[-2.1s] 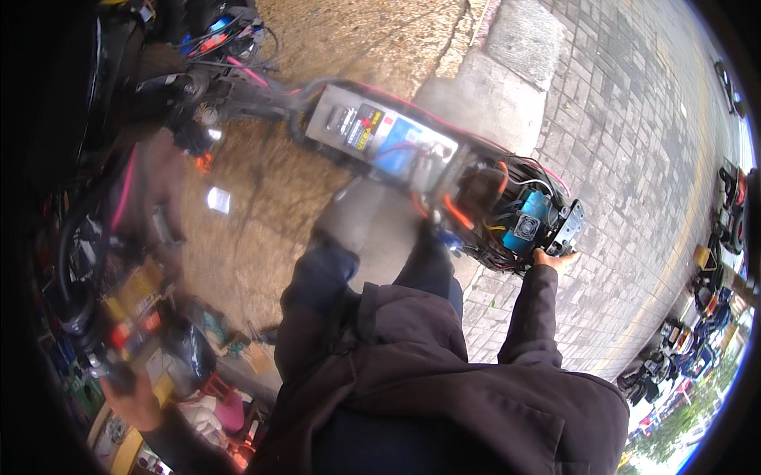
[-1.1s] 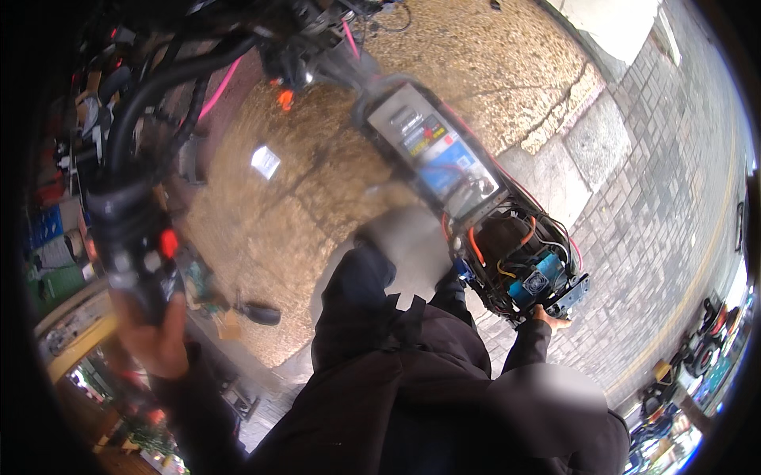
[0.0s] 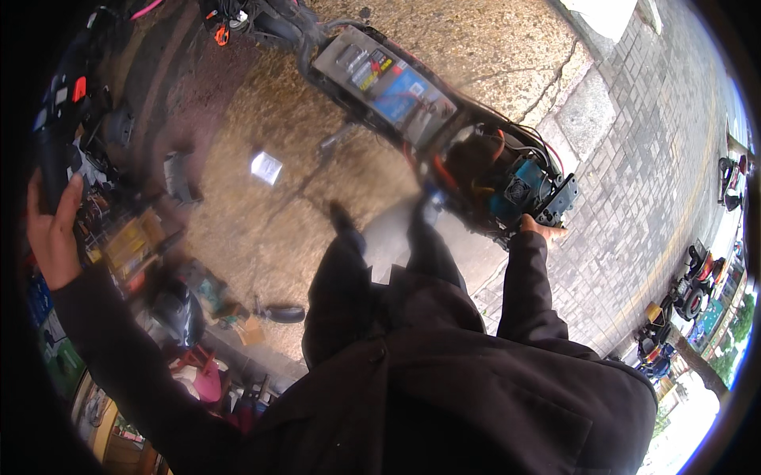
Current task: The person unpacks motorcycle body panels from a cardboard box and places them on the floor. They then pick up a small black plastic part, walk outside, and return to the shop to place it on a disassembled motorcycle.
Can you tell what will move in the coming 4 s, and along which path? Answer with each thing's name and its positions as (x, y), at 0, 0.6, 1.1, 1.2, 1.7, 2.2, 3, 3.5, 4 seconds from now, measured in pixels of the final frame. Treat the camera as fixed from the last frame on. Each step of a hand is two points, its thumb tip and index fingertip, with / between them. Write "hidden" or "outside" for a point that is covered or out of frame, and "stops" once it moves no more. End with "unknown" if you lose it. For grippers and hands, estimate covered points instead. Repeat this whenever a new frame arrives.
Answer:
stripped-down electric scooter: (380, 85) (334, 52) (316, 51) (315, 52) (308, 76) stops
black plastic body panel: (178, 177) (178, 177) (178, 177) (178, 177) (178, 177) (178, 177) (178, 177) (180, 178) (177, 248)
right hand: (525, 219)/(569, 235) (499, 178)/(548, 191) (469, 192)/(521, 206) (463, 197)/(515, 217) (418, 235)/(465, 261) (456, 226)/(488, 224) (181, 210)/(184, 208) (184, 185)/(188, 180) (186, 262)/(188, 255)

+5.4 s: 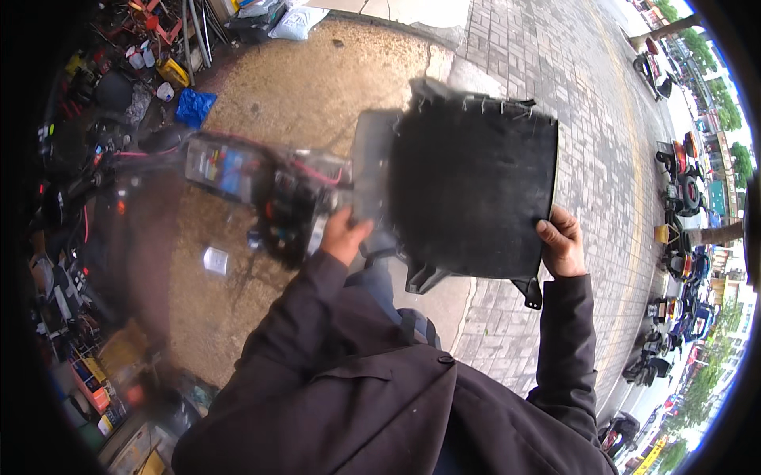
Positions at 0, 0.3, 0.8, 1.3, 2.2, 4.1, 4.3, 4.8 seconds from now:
black plastic body panel: (461, 190) (464, 120) (377, 54) (283, 18) (196, 22) (193, 99) (195, 104) (206, 114)
left hand: (368, 225)/(371, 211) (384, 164)/(380, 155) (355, 123)/(351, 116) (314, 64)/(309, 64) unknown
right hand: (540, 223)/(530, 213) (540, 119)/(529, 116) (460, 55)/(448, 51) outside (204, 8)/(204, 9) (190, 77)/(189, 83) (191, 84)/(189, 90) (196, 89)/(194, 97)

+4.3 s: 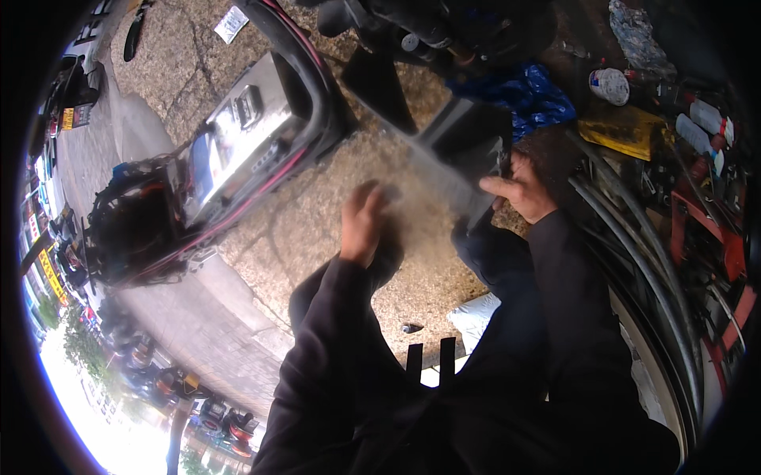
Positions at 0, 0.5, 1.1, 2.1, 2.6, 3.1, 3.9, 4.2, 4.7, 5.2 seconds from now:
stripped-down electric scooter: (244, 133) (244, 133) (244, 133) (244, 133) (244, 133) (244, 133) (226, 137) (229, 141) (224, 151) (227, 167)
black plastic body panel: (438, 142) (427, 133) (426, 93) (448, 116) (471, 107) (471, 99) (450, 119) (446, 113) (447, 84) (485, 19)
left hand: (376, 188)/(377, 182) (378, 144)/(384, 143) (371, 100)/(379, 95) (379, 115)/(336, 97) (225, 108)/(202, 100) unknown
right hand: (482, 181)/(480, 162) (465, 175)/(460, 152) (463, 112)/(450, 89) (545, 142)/(535, 93) (553, 132)/(552, 101) (568, 136)/(568, 111) (541, 154)/(532, 133) (531, 151)/(533, 121) (552, 107)/(549, 74) (615, 108)/(587, 94)

